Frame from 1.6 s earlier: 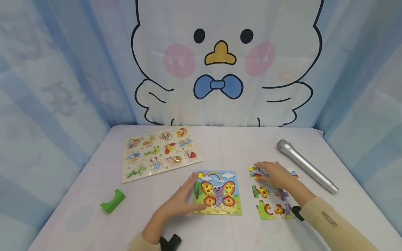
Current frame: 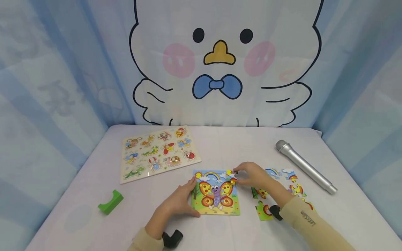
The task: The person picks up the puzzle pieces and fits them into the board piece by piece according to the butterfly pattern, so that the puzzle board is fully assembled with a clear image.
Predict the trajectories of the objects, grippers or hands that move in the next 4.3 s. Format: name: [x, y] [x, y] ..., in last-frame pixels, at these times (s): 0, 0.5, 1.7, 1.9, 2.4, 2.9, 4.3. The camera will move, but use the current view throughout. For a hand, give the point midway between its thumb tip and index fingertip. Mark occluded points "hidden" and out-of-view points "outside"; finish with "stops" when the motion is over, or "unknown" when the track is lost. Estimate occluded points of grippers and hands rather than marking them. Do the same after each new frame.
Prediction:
sun corner puzzle piece: [232, 176] [217, 179] [201, 177] stops
right hand: [235, 176] [220, 179] [204, 178] [203, 178] [214, 174] [239, 171] [273, 172]

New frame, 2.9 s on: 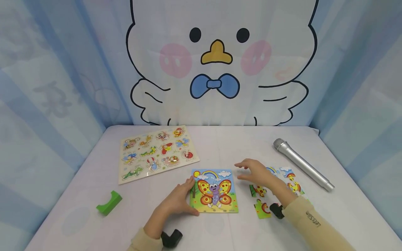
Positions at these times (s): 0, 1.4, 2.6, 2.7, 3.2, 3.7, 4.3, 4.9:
rainbow puzzle piece: [271, 170] [269, 171] [265, 171] [263, 171] [248, 173] [229, 176] [212, 177] [211, 177]
right hand: [237, 170] [271, 170] [269, 172] [266, 172] [251, 173] [233, 176] [217, 178] [214, 178]

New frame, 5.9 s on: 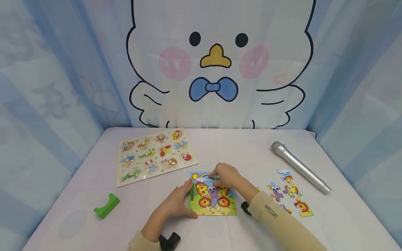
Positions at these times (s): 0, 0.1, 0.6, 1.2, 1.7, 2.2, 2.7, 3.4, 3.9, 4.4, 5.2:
right hand: [211, 182] [211, 181] [214, 178] [214, 180] [217, 176] [239, 173] [266, 171] [286, 174] [287, 174] [287, 175] [278, 174]

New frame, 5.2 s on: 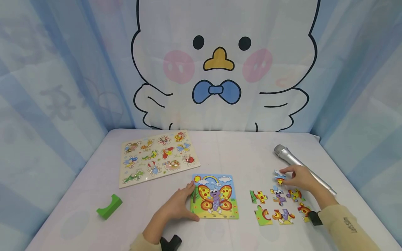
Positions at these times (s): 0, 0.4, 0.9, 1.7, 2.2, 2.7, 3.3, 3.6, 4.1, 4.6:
cloud corner puzzle piece: [280, 177] [265, 177] [248, 179] [227, 181] stops
right hand: [280, 177] [267, 176] [249, 179] [228, 182] [225, 184] [225, 184] [228, 181] [233, 181] [248, 185] [258, 193]

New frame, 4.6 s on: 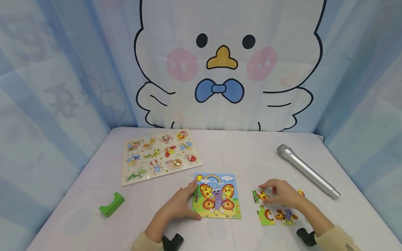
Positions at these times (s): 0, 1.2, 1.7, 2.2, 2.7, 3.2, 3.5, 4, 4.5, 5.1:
tree and wing puzzle piece: [261, 196] [260, 194] [243, 190] [224, 192] [206, 192] stops
right hand: [260, 193] [261, 194] [243, 190] [224, 192] [209, 192] [206, 193] [206, 194] [206, 193] [207, 193] [215, 186]

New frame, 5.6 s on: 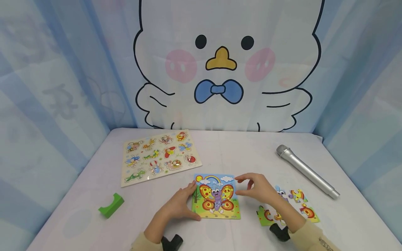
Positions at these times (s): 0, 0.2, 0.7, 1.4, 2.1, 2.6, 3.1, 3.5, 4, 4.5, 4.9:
purple butterfly face puzzle piece: [281, 192] [281, 192] [281, 192] [281, 195] [281, 195] [269, 192] [253, 192] [239, 192] [225, 192] [218, 194] [217, 193]
right hand: [236, 185] [245, 183] [266, 184] [281, 193] [281, 194] [269, 191] [254, 189] [241, 190] [227, 192] [218, 194] [217, 194]

